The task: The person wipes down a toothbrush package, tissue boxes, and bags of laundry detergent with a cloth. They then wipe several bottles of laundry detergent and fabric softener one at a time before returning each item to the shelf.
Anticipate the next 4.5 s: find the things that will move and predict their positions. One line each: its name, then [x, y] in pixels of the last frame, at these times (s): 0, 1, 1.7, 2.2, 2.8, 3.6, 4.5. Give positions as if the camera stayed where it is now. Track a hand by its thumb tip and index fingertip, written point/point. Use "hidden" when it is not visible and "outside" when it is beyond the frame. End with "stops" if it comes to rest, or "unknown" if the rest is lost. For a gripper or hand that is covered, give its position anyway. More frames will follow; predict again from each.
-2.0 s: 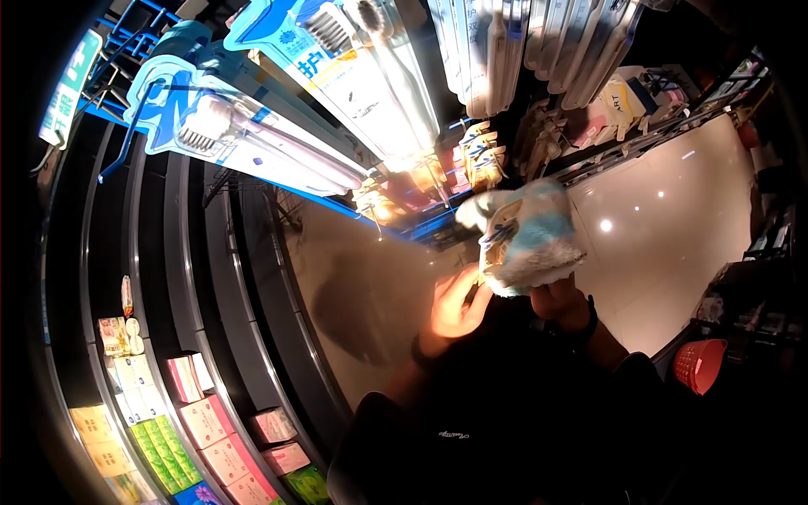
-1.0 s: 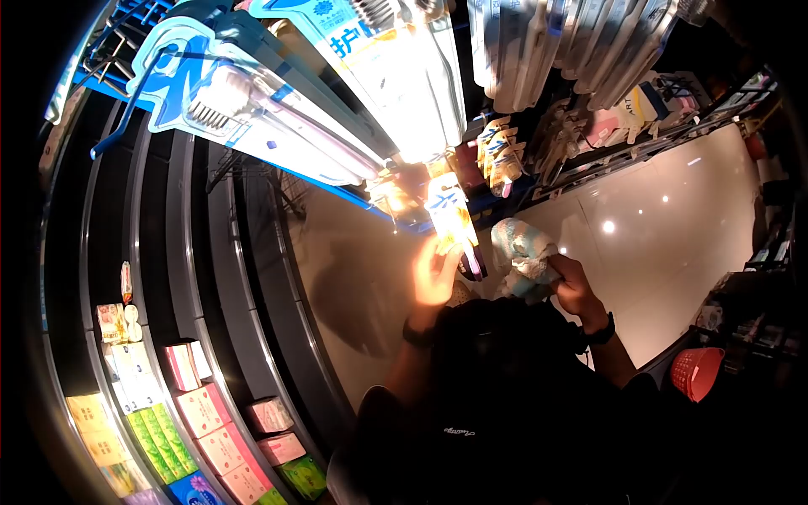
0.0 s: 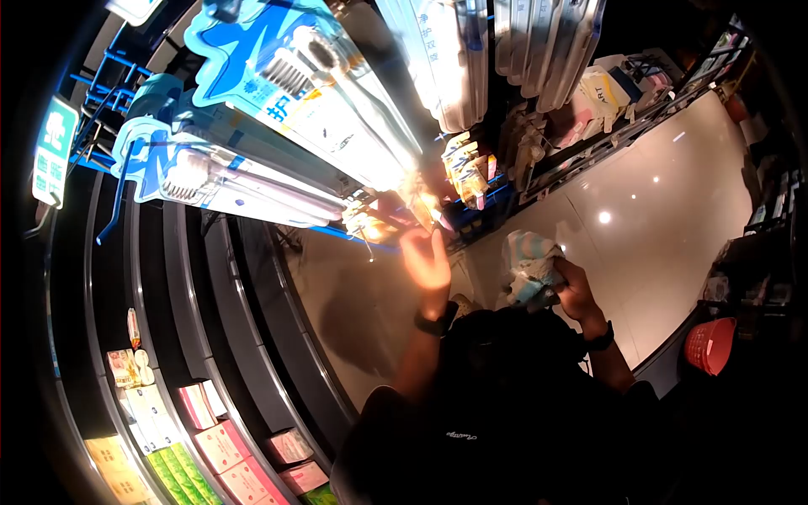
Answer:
blue and white striped cloth: [530, 265] [576, 233] [586, 214] [589, 217] [530, 274] [558, 272] [608, 215]
pink toothbrush package: [425, 205] [505, 202] [572, 223] [568, 230] [483, 233] [470, 189] [484, 170]
left hand: [434, 232]/[428, 234] [517, 227]/[511, 214] [559, 267]/[557, 248] [555, 274]/[552, 255] [497, 269]/[493, 248] [485, 214]/[476, 210] [521, 217]/[505, 202]
right hand: [547, 281]/[539, 259] [596, 241]/[594, 213] [568, 261]/[560, 248] [586, 252]/[573, 224] [533, 296]/[521, 289] [578, 276]/[573, 249] [629, 219]/[624, 197]

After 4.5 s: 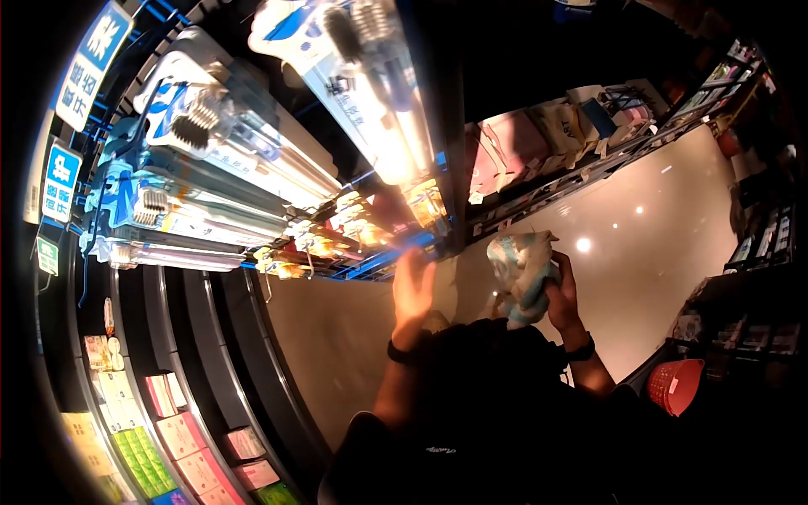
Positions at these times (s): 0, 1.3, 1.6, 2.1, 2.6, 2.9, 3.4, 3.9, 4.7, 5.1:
blue and white striped cloth: [521, 271] [524, 266] [512, 256] [501, 279] [534, 251] [490, 293] [530, 252] [497, 297] [513, 286] [510, 284]
blue toothbrush package: [428, 207] [463, 244] [486, 244] [460, 237] [490, 258] [445, 234] [483, 250] [423, 229] [422, 203] [429, 194]
left hand: [428, 265]/[414, 249] [465, 274]/[463, 269] [489, 294]/[488, 279] [476, 296]/[468, 275] [493, 305]/[494, 288] [462, 283]/[459, 266] [484, 299]/[483, 277] [439, 272]/[435, 257] [427, 228]/[423, 222] [436, 215]/[433, 215]
right hand: [545, 278]/[544, 253] [545, 273]/[544, 247] [510, 292]/[506, 273] [496, 313]/[485, 299] [518, 288]/[512, 266] [495, 316]/[478, 302] [507, 291]/[496, 271] [513, 312]/[495, 292] [527, 300]/[521, 278] [529, 298]/[519, 276]

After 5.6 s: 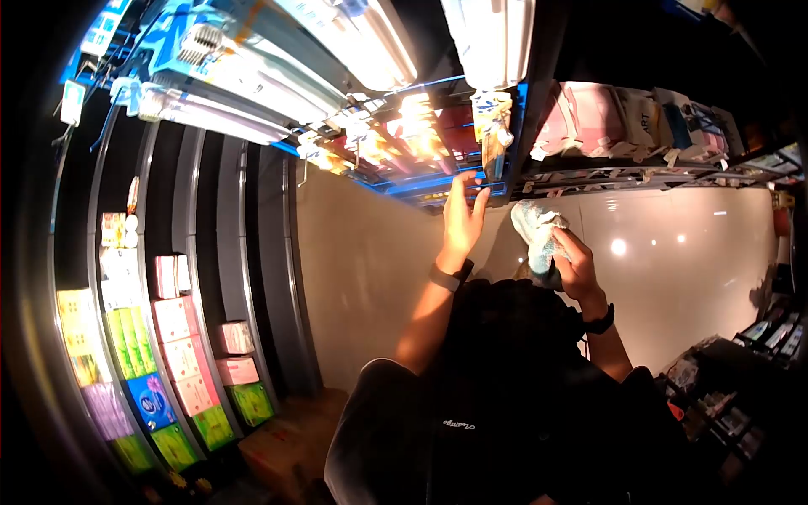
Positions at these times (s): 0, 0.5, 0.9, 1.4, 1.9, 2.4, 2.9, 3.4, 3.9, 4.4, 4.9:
blue and white striped cloth: [539, 234] [478, 246] [407, 298] [395, 325] [340, 307] [267, 321] [231, 283] [203, 242] [187, 242] [176, 248] [169, 244]
left hand: [487, 189]/[477, 177] [479, 287]/[463, 248] [428, 324]/[401, 303] [396, 340]/[394, 342] [327, 324]/[326, 329] [265, 334]/[265, 337] [225, 304]/[227, 304] [207, 284]/[208, 283] [177, 293]/[183, 294] [163, 296]/[168, 292] [168, 293]/[170, 289]
right hand: [557, 252]/[551, 230] [498, 254]/[483, 235] [430, 291]/[406, 282] [410, 309]/[392, 300] [355, 293]/[348, 293] [277, 323]/[275, 319] [230, 279]/[229, 279] [198, 233]/[201, 231] [183, 236]/[186, 233] [172, 243]/[175, 240] [169, 245]/[170, 244]

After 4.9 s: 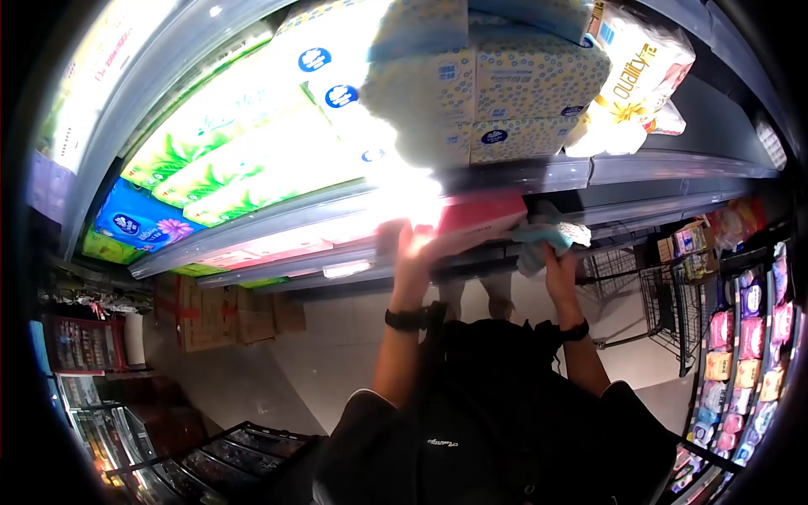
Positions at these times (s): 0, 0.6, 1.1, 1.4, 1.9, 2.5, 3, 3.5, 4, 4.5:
blue and white striped cloth: [545, 240] [495, 235] [513, 224] [544, 226] [540, 239] [555, 260] [563, 231] [553, 265] [562, 262] [558, 259]
pink strawberry tissue pack: [470, 220] [465, 226] [490, 242] [500, 251] [488, 247] [473, 242] [477, 244] [482, 218] [466, 209] [466, 209]
left hand: [422, 231]/[431, 221] [460, 234]/[449, 215] [487, 273]/[454, 230] [492, 282]/[470, 237] [466, 278]/[455, 238] [426, 271]/[443, 255] [431, 277]/[443, 256] [452, 231]/[454, 219] [429, 192]/[437, 214] [423, 226]/[427, 226]
right hand: [543, 246]/[542, 236] [490, 274]/[481, 261] [513, 266]/[507, 246] [533, 239]/[529, 220] [543, 270]/[534, 250] [546, 279]/[538, 266] [553, 237]/[548, 222] [568, 254]/[562, 243] [580, 260]/[575, 247] [576, 258]/[569, 245]

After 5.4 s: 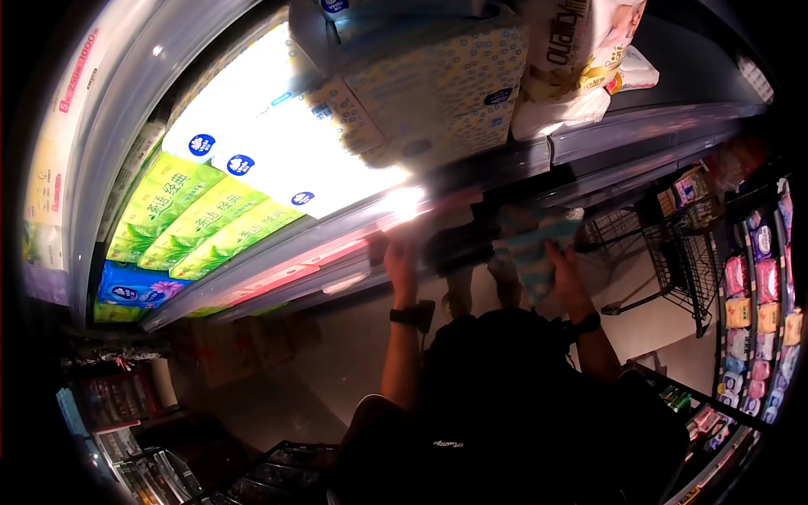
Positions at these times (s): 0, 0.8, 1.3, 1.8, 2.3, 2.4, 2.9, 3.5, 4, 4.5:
blue and white striped cloth: [534, 245] [479, 222] [467, 205] [470, 201] [436, 223] [446, 227] [573, 310] [663, 384] [683, 400] [715, 359]
left hand: [411, 239]/[412, 239] [413, 247]/[406, 244] [391, 236]/[375, 228] [397, 237]/[389, 231] [404, 243]/[401, 229] [421, 254]/[424, 242] [531, 309]/[536, 301] [656, 351]/[652, 353] [696, 322]/[690, 328] [698, 296]/[691, 303]
right hand: [553, 244]/[547, 229] [459, 241]/[461, 237] [451, 217]/[447, 199] [466, 215]/[457, 204] [464, 249]/[442, 228] [479, 258]/[461, 237] [587, 324]/[591, 300] [666, 398]/[672, 386] [682, 410]/[689, 398] [716, 367]/[719, 358]

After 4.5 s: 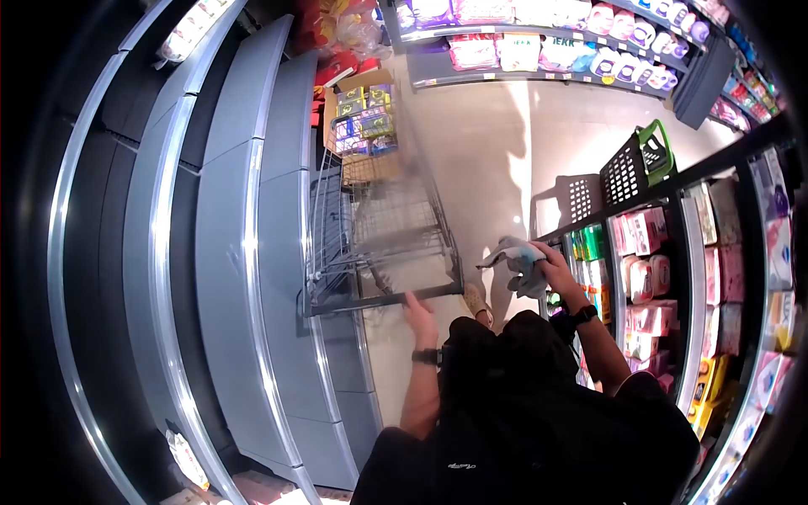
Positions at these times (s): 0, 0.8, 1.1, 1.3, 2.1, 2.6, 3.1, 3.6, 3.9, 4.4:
blue and white striped cloth: [520, 265] [478, 160] [477, 123] [484, 108] [486, 25] outside outside outside outside outside
metal shopping cart with a carton of goods: [376, 202] [362, 214] [363, 217] [360, 212] [355, 161] [355, 161] [355, 161] hidden hidden hidden
left hand: [407, 291]/[418, 295] [371, 309]/[382, 315] [365, 309]/[357, 318] [357, 272]/[342, 274] [420, 67]/[419, 66] [430, 13]/[430, 15] outside outside outside outside
right hand: [537, 262]/[528, 246] [490, 148]/[478, 141] [485, 112]/[473, 109] [492, 99]/[482, 95] [503, 18]/[498, 20] outside outside outside outside outside

